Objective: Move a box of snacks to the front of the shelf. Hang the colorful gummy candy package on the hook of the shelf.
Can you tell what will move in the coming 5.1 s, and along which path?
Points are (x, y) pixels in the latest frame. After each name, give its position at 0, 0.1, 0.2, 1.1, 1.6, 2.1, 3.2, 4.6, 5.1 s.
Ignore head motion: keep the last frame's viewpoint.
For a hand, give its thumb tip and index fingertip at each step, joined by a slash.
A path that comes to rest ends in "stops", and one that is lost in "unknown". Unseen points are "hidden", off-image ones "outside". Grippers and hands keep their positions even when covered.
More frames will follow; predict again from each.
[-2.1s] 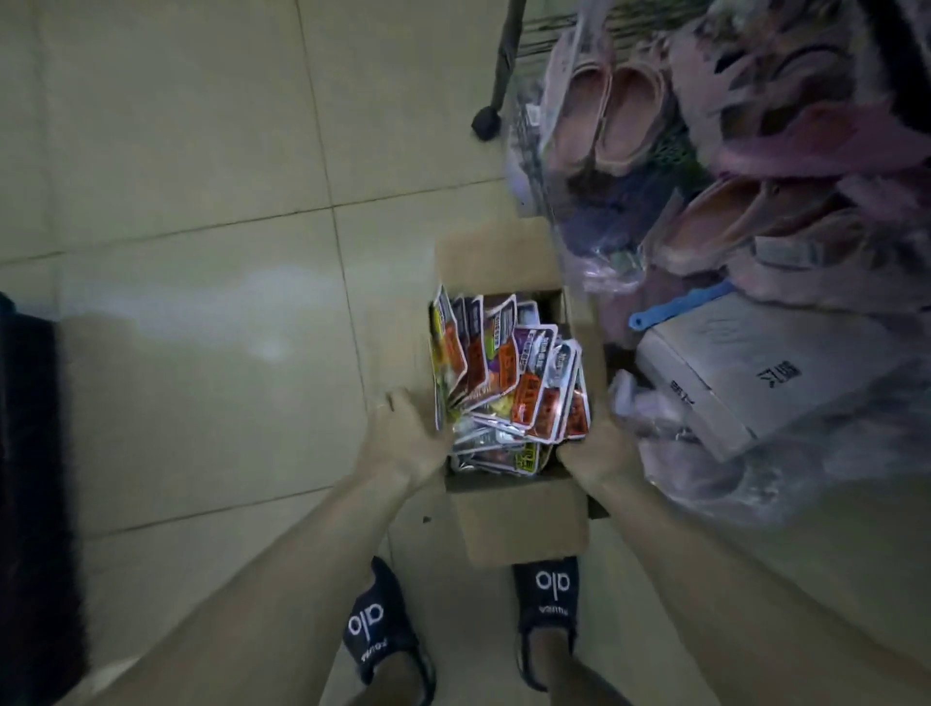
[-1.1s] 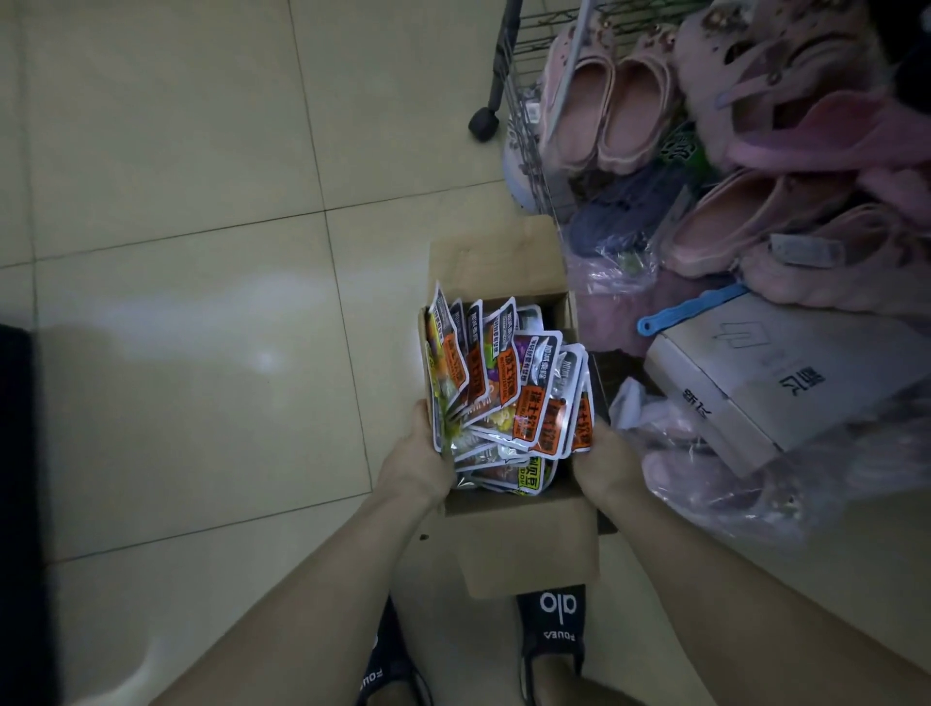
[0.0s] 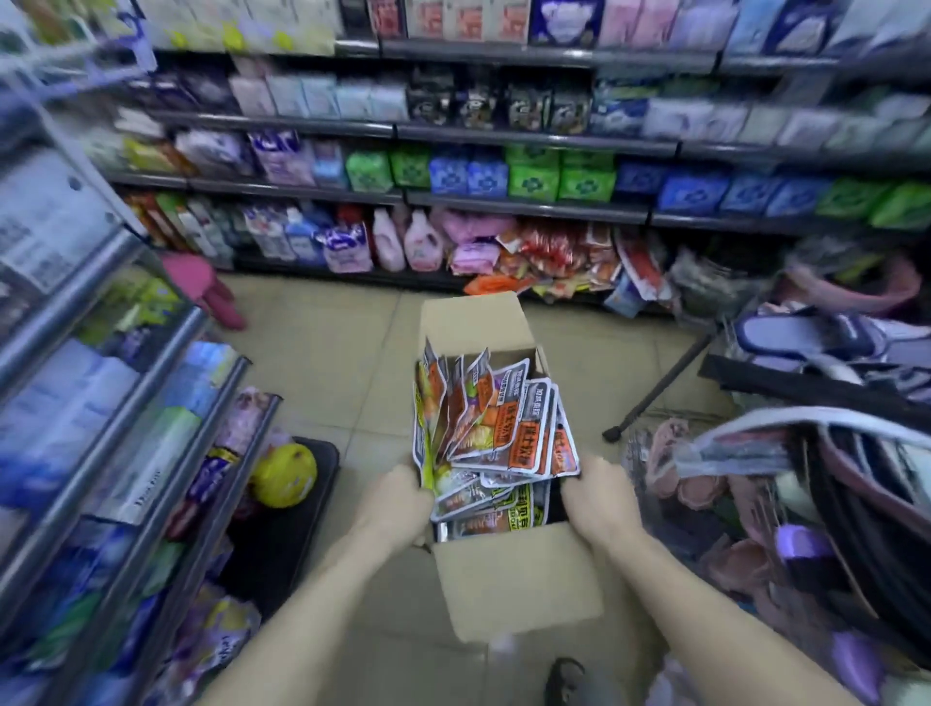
open cardboard box of snack packets: (492, 451) (483, 415) (477, 388) (377, 231) (295, 179) (185, 185) outside (129, 363) (113, 386)
left hand: (418, 492)/(419, 496) (410, 446)/(410, 447) (411, 402)/(413, 402) (334, 192)/(335, 197) (281, 117)/(277, 121) (155, 113)/(157, 119) outside (78, 302)/(75, 304) (68, 320)/(61, 315)
right hand: (577, 484)/(567, 484) (568, 439)/(556, 438) (561, 390)/(550, 392) (414, 160)/(413, 172) (322, 95)/(321, 106) (191, 91)/(193, 103) outside (17, 338)/(32, 353) (21, 362)/(32, 377)

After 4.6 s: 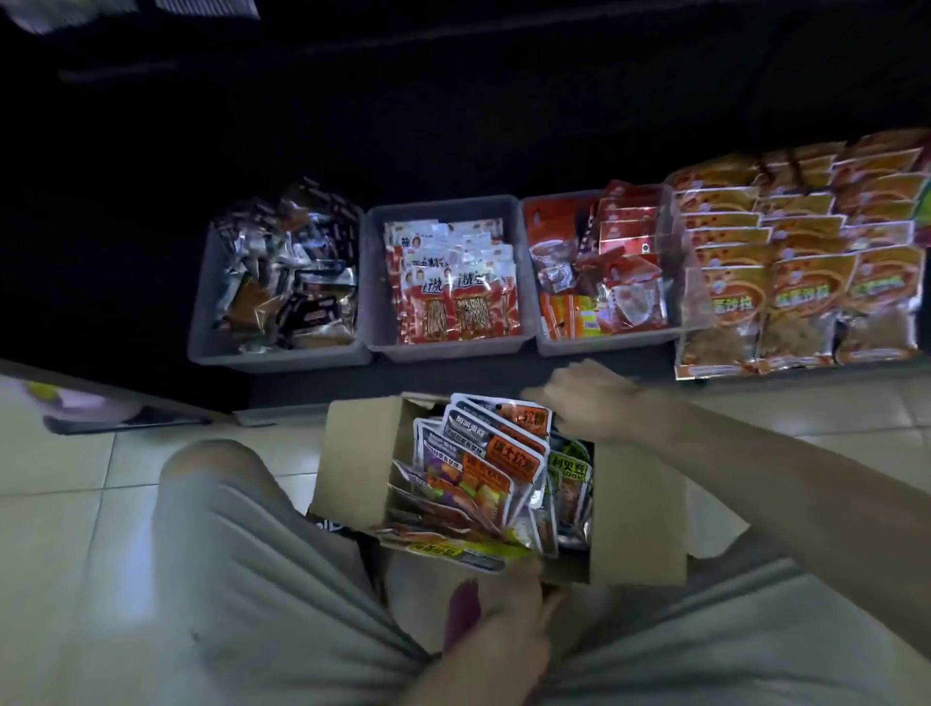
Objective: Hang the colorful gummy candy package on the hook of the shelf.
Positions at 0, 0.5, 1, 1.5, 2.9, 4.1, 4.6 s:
open cardboard box of snack packets: (495, 488) (524, 443) (531, 439) (541, 435) stops
colorful gummy candy packet: hidden hidden hidden hidden (502, 480) (304, 266) (61, 140)
colorful gummy candy packet: hidden hidden hidden hidden hidden (375, 353) (216, 292)
left hand: (545, 568)/(552, 561) (585, 518)/(594, 524) (511, 528)/(525, 534) (482, 519)/(474, 412) (496, 421)/(481, 414) (339, 273)/(330, 236) (27, 123)/(135, 145)
right hand: (564, 399)/(517, 383) (590, 382)/(551, 367) (609, 414)/(587, 365) (539, 439)/(536, 407) (523, 440)/(515, 424) (350, 240)/(371, 224) (210, 136)/(212, 122)

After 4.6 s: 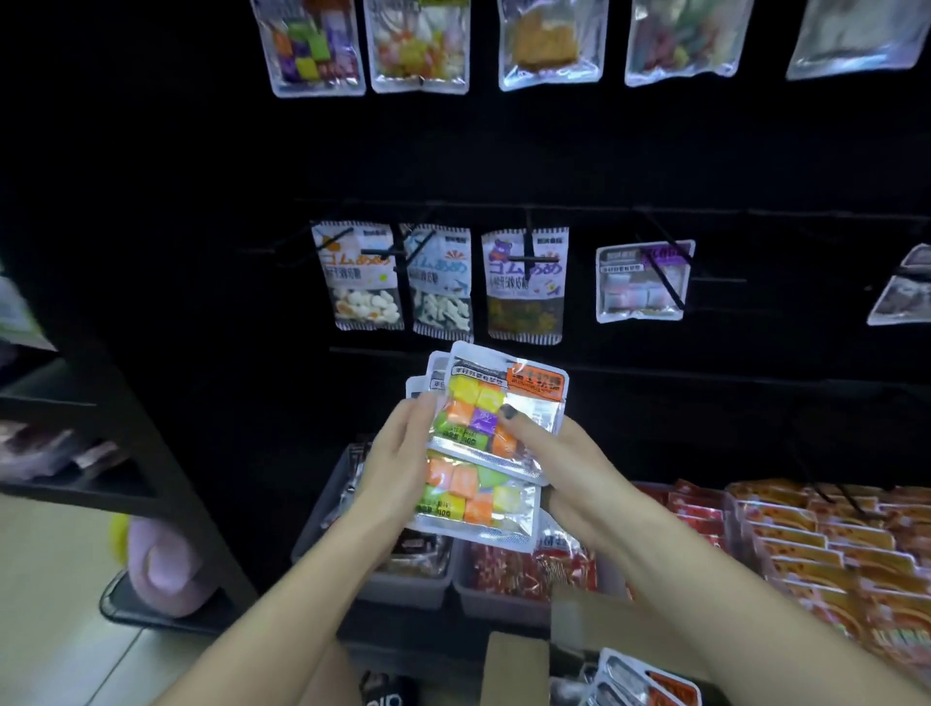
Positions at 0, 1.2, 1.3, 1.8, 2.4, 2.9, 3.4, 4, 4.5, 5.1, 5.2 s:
colorful gummy candy packet: (499, 409) outside outside outside outside (285, 16) outside outside hidden hidden hidden
colorful gummy candy packet: (474, 492) (174, 202) (189, 183) (250, 180) (277, 174) (280, 182) (281, 181) (311, 162) outside outside outside
colorful gummy candy packet: hidden (190, 119) (202, 95) (255, 107) (287, 114) (299, 128) (286, 122) (274, 203) (307, 211) stops
left hand: (430, 390)/(463, 406) (197, 181)/(170, 158) (218, 162)/(185, 138) (260, 142)/(231, 124) (293, 155)/(273, 143) (299, 164)/(281, 164) (282, 156)/(271, 155) (249, 156)/(263, 185) (259, 164)/(259, 183) stops
right hand: (500, 408)/(491, 400) outside outside outside outside/(266, 4) (286, 39)/(326, 87) (300, 142)/(350, 182) (346, 175)/(351, 170) outside outside outside

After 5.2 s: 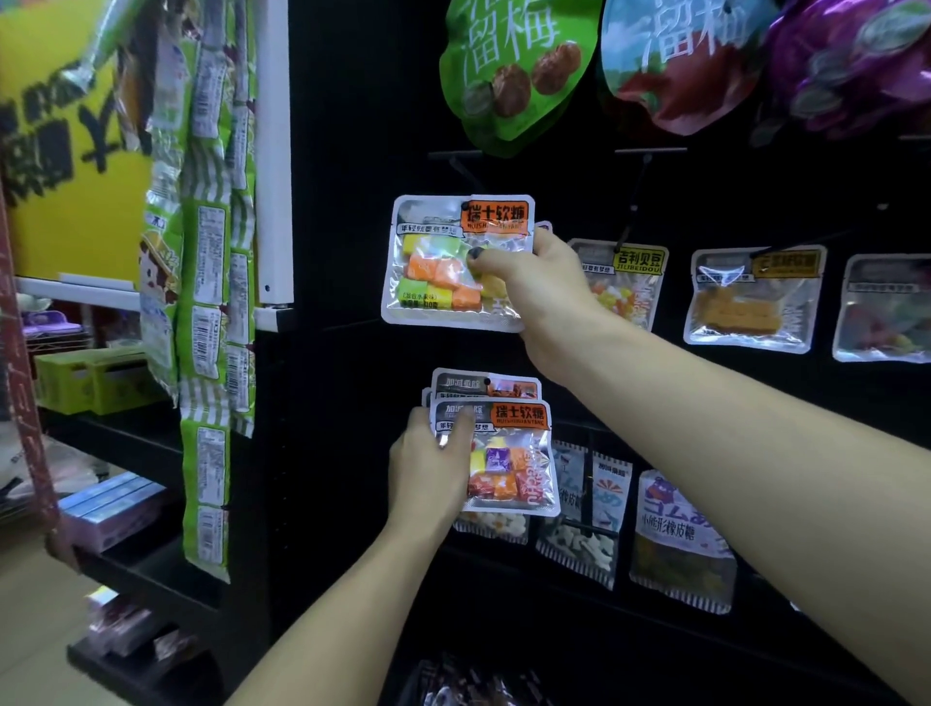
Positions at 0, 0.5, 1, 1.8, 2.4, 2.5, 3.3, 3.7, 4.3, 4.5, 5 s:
colorful gummy candy packet: (458, 262) (482, 276) (498, 280) (510, 278) hidden hidden hidden hidden hidden hidden hidden
colorful gummy candy packet: (495, 456) (492, 457) (486, 454) (516, 440) (493, 270) (471, 257) (495, 282) (497, 284) (507, 275) (507, 275) hidden
colorful gummy candy packet: (486, 384) (489, 387) (490, 386) (474, 377) (489, 432) (490, 432) (491, 435) (491, 433) (494, 405) (497, 326) (463, 259)
left hand: (460, 404)/(457, 417) (465, 403)/(460, 420) (466, 406)/(463, 424) (435, 379)/(452, 410) (447, 407)/(453, 436) (448, 409)/(454, 432) (450, 408)/(459, 435) (449, 407)/(456, 440) (447, 375)/(453, 413) (418, 337)/(430, 371) (425, 353)/(426, 379)
right hand: (474, 271)/(480, 254) (492, 277)/(502, 270) (509, 284)/(518, 315) (520, 442)/(514, 438) (518, 289)/(519, 264) (492, 274)/(497, 253) (501, 283)/(519, 295) (507, 313)/(523, 340) (527, 403)/(529, 401) (533, 324)/(526, 312) (503, 256)/(514, 256)

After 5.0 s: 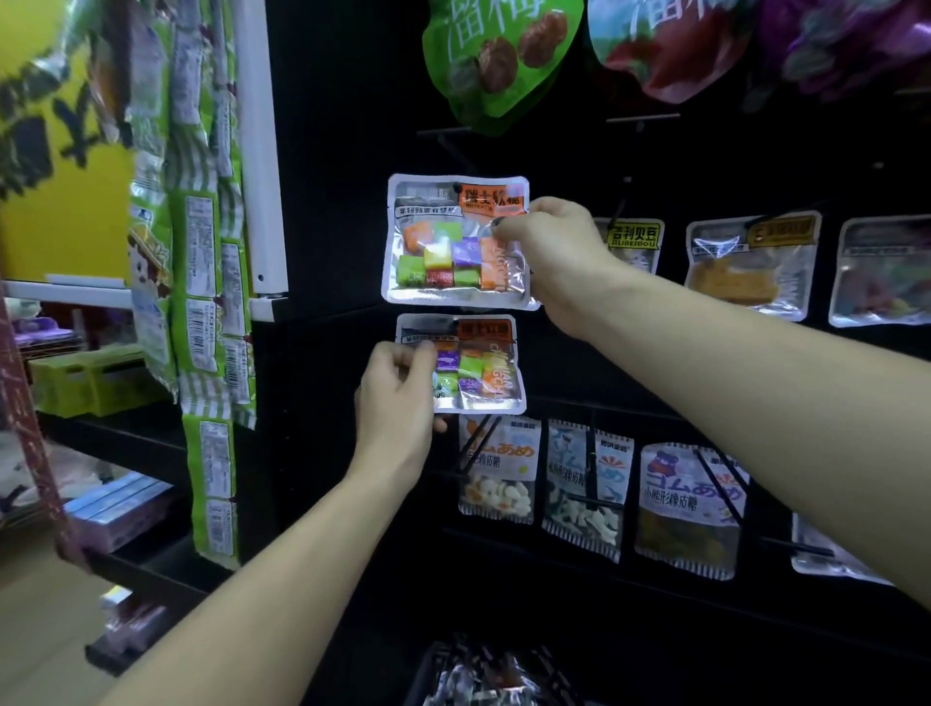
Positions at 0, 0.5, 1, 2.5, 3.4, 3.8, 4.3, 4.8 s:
colorful gummy candy packet: (457, 242) (487, 257) (546, 252) hidden hidden hidden hidden hidden
colorful gummy candy packet: (460, 364) (465, 373) (468, 263) (493, 258) stops
left hand: (424, 338)/(426, 364) (440, 359)/(424, 379) (435, 249)/(417, 288) (481, 281)/(451, 251) (498, 261)/(455, 251) (503, 262)/(468, 253) (483, 258)/(466, 260) (482, 249)/(439, 260)
right hand: (497, 236)/(509, 236) (516, 253)/(513, 256) (541, 278)/(561, 279) (518, 262)/(532, 264) (516, 263)/(525, 254) (501, 251)/(524, 248) (502, 251)/(524, 249) (511, 261)/(547, 258)

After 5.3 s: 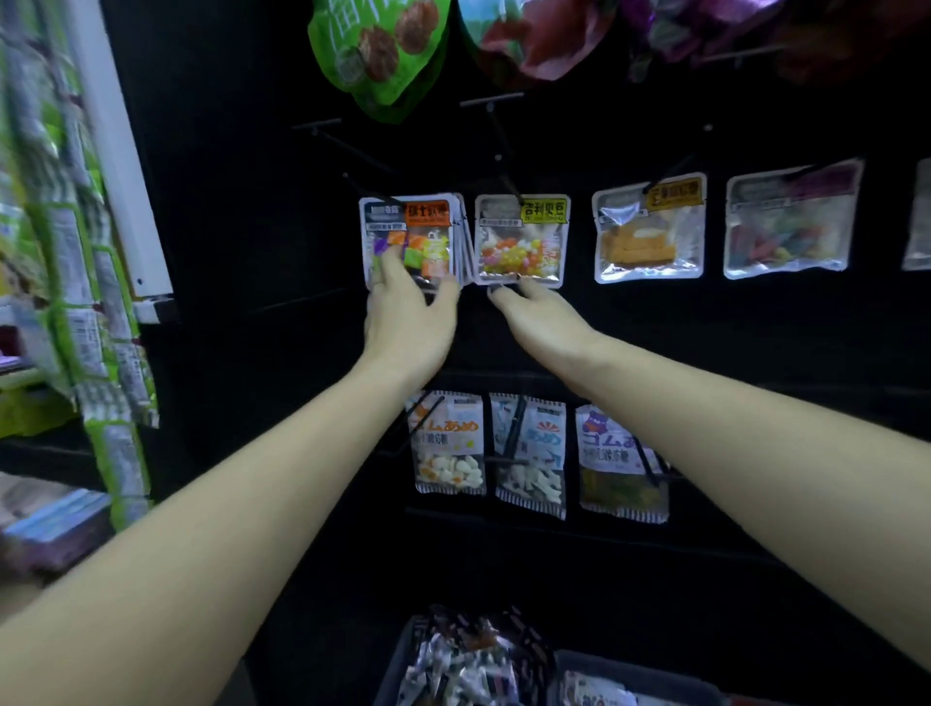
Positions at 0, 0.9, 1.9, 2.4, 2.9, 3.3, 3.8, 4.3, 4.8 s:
colorful gummy candy packet: hidden outside outside outside outside (594, 606) (471, 413) (400, 250) (358, 228)
pair of colorful gummy candy packets: hidden outside outside outside outside (556, 700) (377, 500) (345, 397) (390, 412)
left hand: (449, 272)/(405, 245) outside outside outside outside (556, 644)/(558, 630) (367, 448)/(375, 437) (328, 353)/(330, 350) (380, 372)/(374, 370)
right hand: (493, 283)/(514, 274) outside outside outside outside (598, 653)/(575, 630) (437, 437)/(438, 428) (417, 267)/(402, 247) (378, 245)/(369, 226)

